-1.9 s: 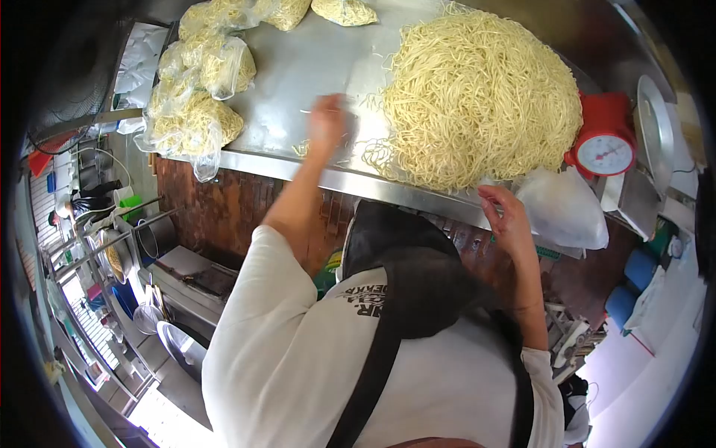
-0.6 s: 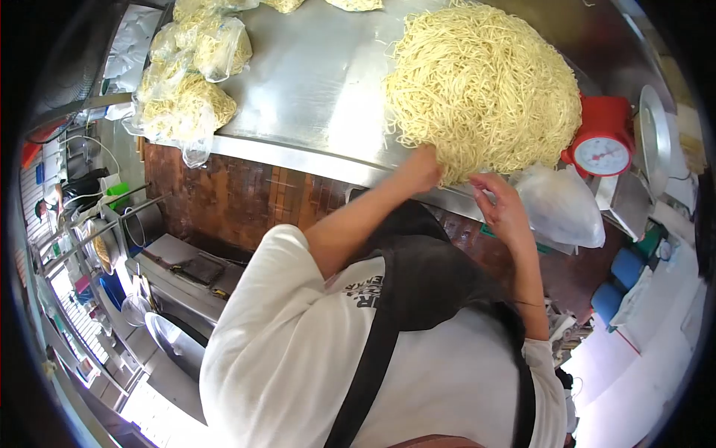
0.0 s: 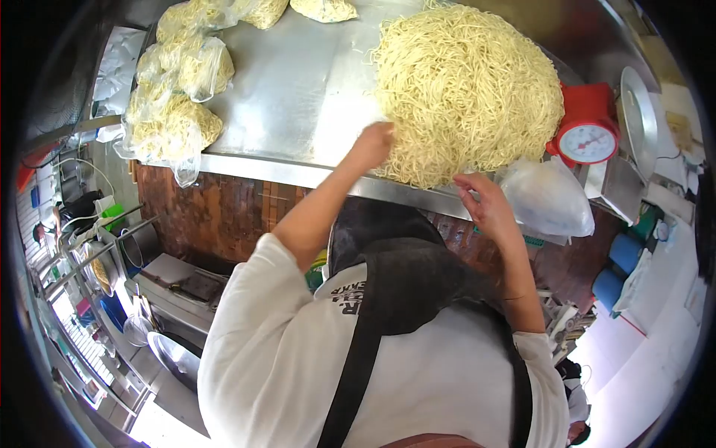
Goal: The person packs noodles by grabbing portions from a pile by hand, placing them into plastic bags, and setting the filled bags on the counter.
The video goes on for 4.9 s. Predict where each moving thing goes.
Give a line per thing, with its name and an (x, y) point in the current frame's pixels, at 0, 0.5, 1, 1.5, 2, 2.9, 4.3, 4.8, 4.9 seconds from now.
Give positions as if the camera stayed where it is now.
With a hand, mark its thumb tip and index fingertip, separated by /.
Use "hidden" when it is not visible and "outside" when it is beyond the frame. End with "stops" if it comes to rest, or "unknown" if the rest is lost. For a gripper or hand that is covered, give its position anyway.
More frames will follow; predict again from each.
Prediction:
clear plastic bag: hidden hidden (569, 205) (624, 257) (382, 195) (267, 127) outside (335, 27) (325, 52)
handful of yellow noodles: hidden hidden hidden hidden hidden (460, 17) outside (335, 36) (338, 77)
left hand: (390, 135)/(390, 130) (388, 162)/(392, 149) (408, 172)/(409, 155) (485, 162)/(481, 144) (412, 159)/(424, 140) (219, 97)/(222, 90) outside (336, 89)/(333, 79) (316, 91)/(313, 85)
right hand: (463, 192)/(459, 178) (466, 198)/(463, 185) (589, 225)/(605, 213) (636, 285)/(632, 277) (407, 194)/(419, 197) (491, 21)/outside unknown

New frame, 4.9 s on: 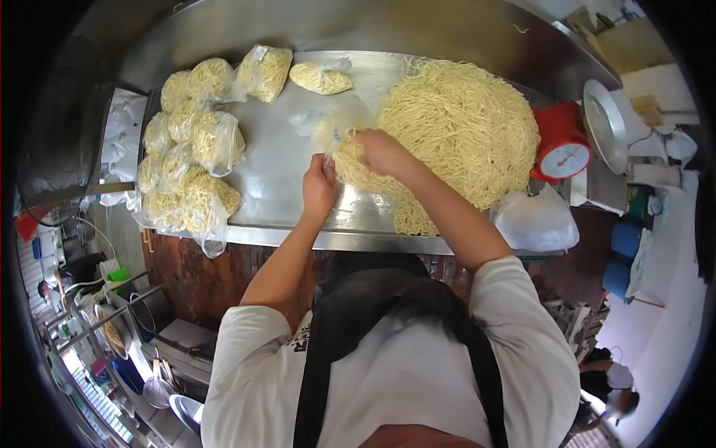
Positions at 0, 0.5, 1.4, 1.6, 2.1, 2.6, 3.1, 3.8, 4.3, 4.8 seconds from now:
clear plastic bag: (336, 129) (325, 157) (287, 181) (291, 185) (296, 167) (304, 171) (307, 156) (326, 180) (324, 202) (318, 184)
handful of yellow noodles: (349, 151) (327, 154) (287, 181) hidden hidden hidden (309, 155) (321, 175) (322, 207) (316, 184)
left hand: (333, 165)/(329, 160) (360, 182)/(357, 178) (327, 177)/(324, 147) (321, 173)/(320, 155) (296, 172)/(302, 154) (300, 163)/(315, 147) (324, 177)/(317, 169) (335, 171)/(339, 153) (321, 198)/(314, 186) (310, 185)/(302, 176)
right hand: (364, 153)/(350, 134) (344, 156)/(333, 138) (363, 165)/(347, 138) (355, 170)/(344, 139) (436, 97)/(432, 85) (499, 110)/(504, 105) (339, 161)/(323, 151) (389, 171)/(377, 154) (348, 142)/(349, 138) (395, 90)/(400, 90)

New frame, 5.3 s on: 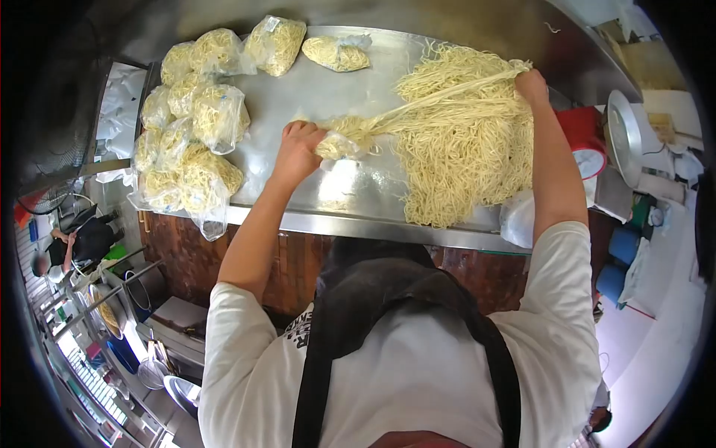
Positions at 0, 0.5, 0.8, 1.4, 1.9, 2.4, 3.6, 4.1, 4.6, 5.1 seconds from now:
clear plastic bag: (333, 139) (322, 135) (327, 123) (357, 135) (366, 138) (340, 145) (335, 157) (416, 161) (670, 191) (663, 206)
handful of yellow noodles: (336, 137) (327, 135) (333, 126) (362, 134) (369, 135) (340, 145) (335, 153) (412, 172) (671, 188) (661, 208)
left hand: (317, 151)/(326, 135) (355, 163)/(344, 164) (323, 125)/(330, 130) (352, 121)/(339, 119) (362, 132)/(358, 123) (324, 153)/(321, 139) (323, 137)/(325, 137) (351, 115)/(362, 111) (670, 168)/(664, 169) (674, 169)/(661, 164)
right hand: (517, 73)/(521, 75) (387, 129)/(376, 115) (354, 134)/(350, 128) (393, 127)/(383, 112) (459, 73)/(455, 71) (616, 81)/(606, 64) (348, 121)/(338, 113) (489, 158)/(479, 132) (656, 197)/(654, 184) (678, 222)/(686, 211)

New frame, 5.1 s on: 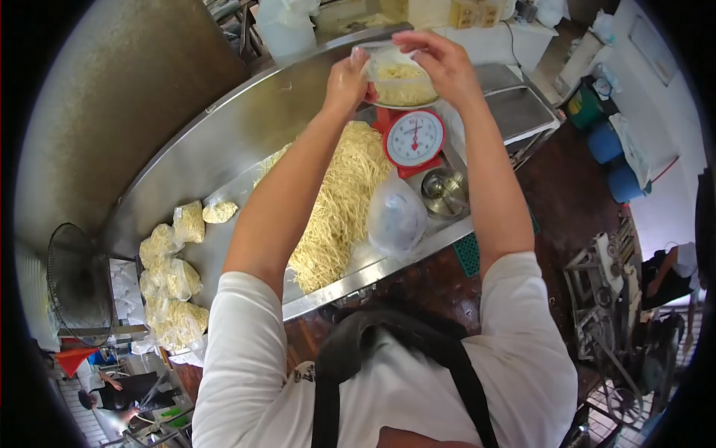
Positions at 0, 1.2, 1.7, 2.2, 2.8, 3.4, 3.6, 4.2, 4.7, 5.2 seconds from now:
clear plastic bag: (401, 78) (289, 179) (204, 230) (229, 259) (264, 260) (244, 269) (237, 274) (256, 270) (263, 275) (276, 268)
handful of yellow noodles: (402, 83) (281, 201) (200, 240) hidden hidden hidden hidden hidden hidden hidden
left hand: (359, 48)/(373, 60) (205, 134)/(219, 137) (174, 219)/(183, 220) (189, 263)/(194, 244) (249, 256)/(252, 255) (176, 244)/(197, 234) (219, 272)/(231, 277) (247, 283)/(249, 279) (241, 275)/(246, 268) (252, 271)/(250, 265)
right hand: (416, 57)/(400, 39) (369, 190)/(346, 160) (367, 220)/(368, 185) (224, 278)/(225, 260) (256, 290)/(255, 270) (214, 285)/(218, 274) (213, 287)/(210, 273) (243, 267)/(242, 263) (250, 275)/(248, 271) (251, 274)/(254, 272)

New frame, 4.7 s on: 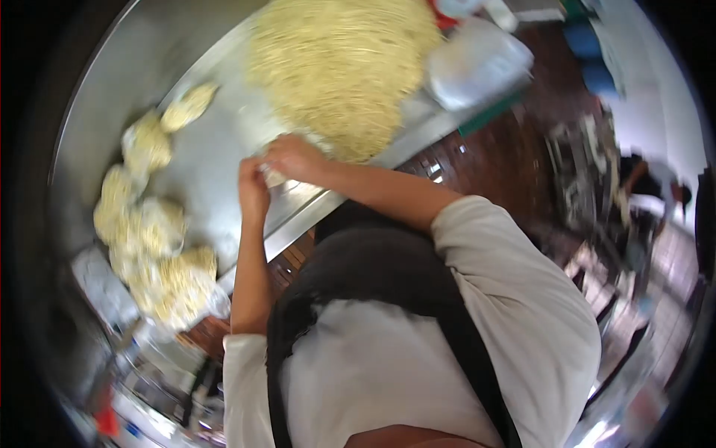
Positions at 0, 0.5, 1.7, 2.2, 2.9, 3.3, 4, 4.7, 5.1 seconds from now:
clear plastic bag: (280, 166) (276, 153) (314, 148) (200, 125) (198, 133) stops
clear plastic bag: hidden hidden hidden hidden hidden hidden hidden (511, 93) (557, 56)
left hand: (256, 175)/(264, 162) (270, 164)/(264, 157) (294, 165)/(291, 158) (217, 121)/(196, 105) (451, 252)/(454, 242) (443, 260)/(445, 253) (439, 275)/(443, 269) (322, 235)/(324, 224) (292, 196)/(297, 187)
right hand: (274, 169)/(269, 164) (279, 166)/(281, 161) (279, 169)/(279, 166) (415, 208)/(412, 202) (457, 288)/(457, 284) (414, 339)/(410, 341) (421, 333)/(418, 337) (530, 102)/(547, 91) (608, 54)/(596, 37)

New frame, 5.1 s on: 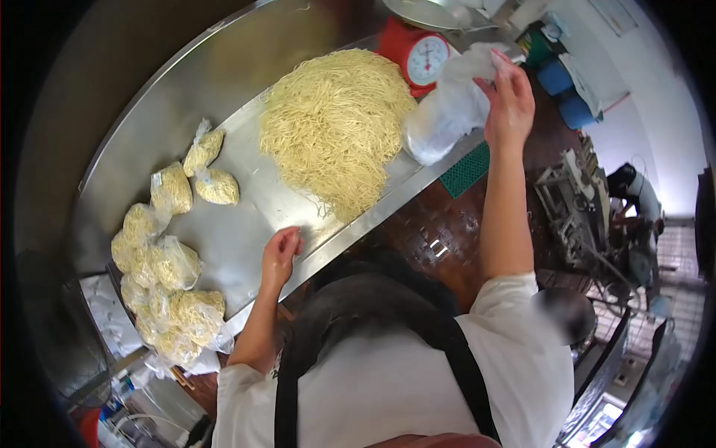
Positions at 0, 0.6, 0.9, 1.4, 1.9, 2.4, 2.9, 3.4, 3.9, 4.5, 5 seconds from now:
clear plastic bag: (468, 87) (320, 182) (306, 184) (270, 240) (201, 132) (234, 138) (245, 164) (268, 185) (231, 200) (245, 208) (246, 212)
handful of yellow noodles: hidden hidden hidden (268, 132) (246, 22) (245, 138) (245, 167) (265, 188) (232, 201) (239, 210) (243, 214)
left hand: (295, 235)/(299, 230) (290, 182)/(286, 162) (310, 199)/(284, 177) (222, 250)/(223, 246) (157, 159)/(160, 168) (282, 178)/(278, 177) (277, 182)/(275, 184) (285, 175)/(277, 162) (227, 211)/(225, 195) (276, 224)/(252, 219) (270, 210)/(260, 205)
right hand: (502, 67)/(494, 59) (303, 109)/(303, 122) (268, 119)/(267, 133) (276, 125)/(261, 118) outside (251, 168)/(240, 161) (266, 169)/(256, 168) (301, 164)/(286, 157) (290, 112)/(281, 103) (274, 173)/(265, 168) (269, 201)/(266, 202)

